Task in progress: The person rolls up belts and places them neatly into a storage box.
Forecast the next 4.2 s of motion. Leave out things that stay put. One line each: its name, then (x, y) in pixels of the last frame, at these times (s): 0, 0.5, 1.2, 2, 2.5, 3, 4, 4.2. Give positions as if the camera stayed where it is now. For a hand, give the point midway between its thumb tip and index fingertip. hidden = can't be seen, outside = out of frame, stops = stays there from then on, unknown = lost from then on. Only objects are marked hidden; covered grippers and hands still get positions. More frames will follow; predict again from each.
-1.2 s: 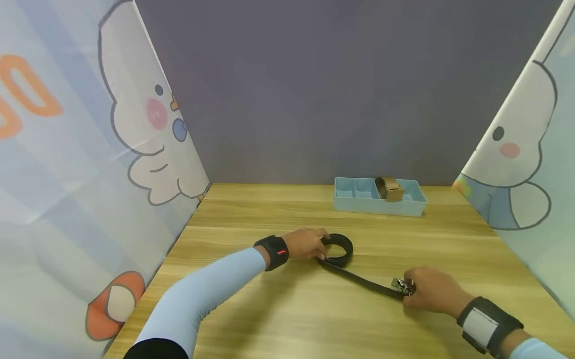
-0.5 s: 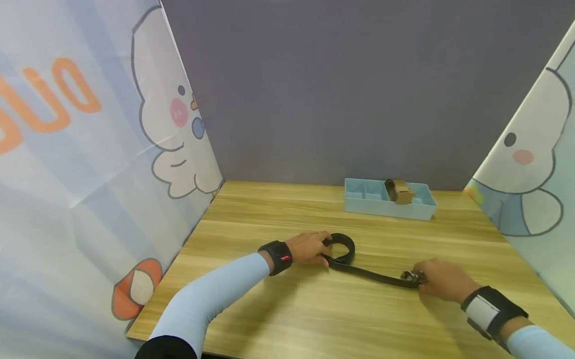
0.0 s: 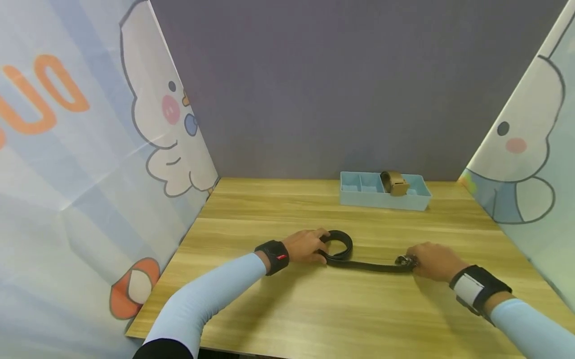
right hand: (418, 272) (408, 253) (393, 244) (390, 235) (392, 264) (376, 247) (358, 242) (356, 248)

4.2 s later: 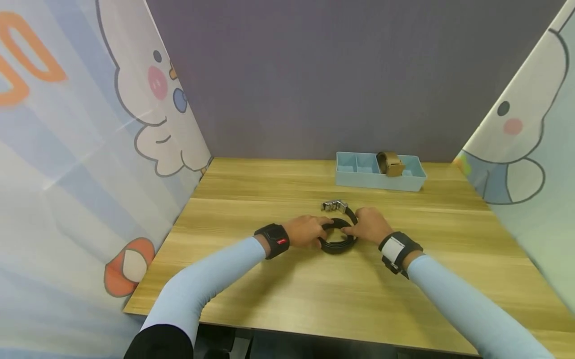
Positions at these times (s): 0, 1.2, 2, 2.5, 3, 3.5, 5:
black belt with silver buckle: (339, 233) (337, 236) (351, 234) (351, 233) (353, 233) (353, 235) (360, 208)
left hand: (324, 250) (327, 216) (309, 221) (324, 240) (339, 242) (344, 242) (362, 218)
right hand: (351, 231) (353, 232) (366, 235) (369, 232) (368, 231) (368, 232) (372, 197)

